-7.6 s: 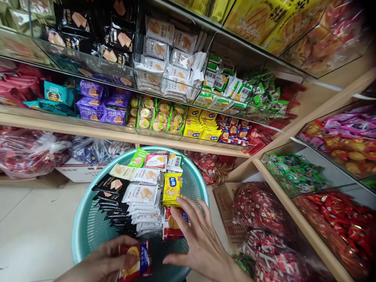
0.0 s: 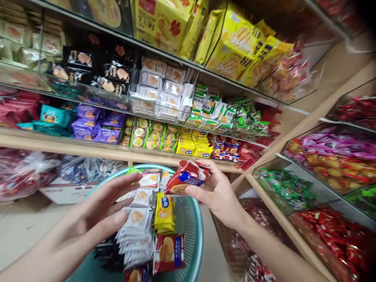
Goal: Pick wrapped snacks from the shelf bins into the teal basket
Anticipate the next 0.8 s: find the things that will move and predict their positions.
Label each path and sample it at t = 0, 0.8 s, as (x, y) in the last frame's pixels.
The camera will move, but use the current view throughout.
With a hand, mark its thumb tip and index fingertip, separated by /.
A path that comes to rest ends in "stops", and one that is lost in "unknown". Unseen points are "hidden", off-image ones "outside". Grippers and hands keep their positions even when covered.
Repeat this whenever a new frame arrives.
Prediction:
bunch of red biscuit packets: (187, 177) (134, 259)
left hand: (120, 214)/(129, 180) (125, 258)/(136, 210)
right hand: (187, 187)/(193, 165) outside/(134, 214)

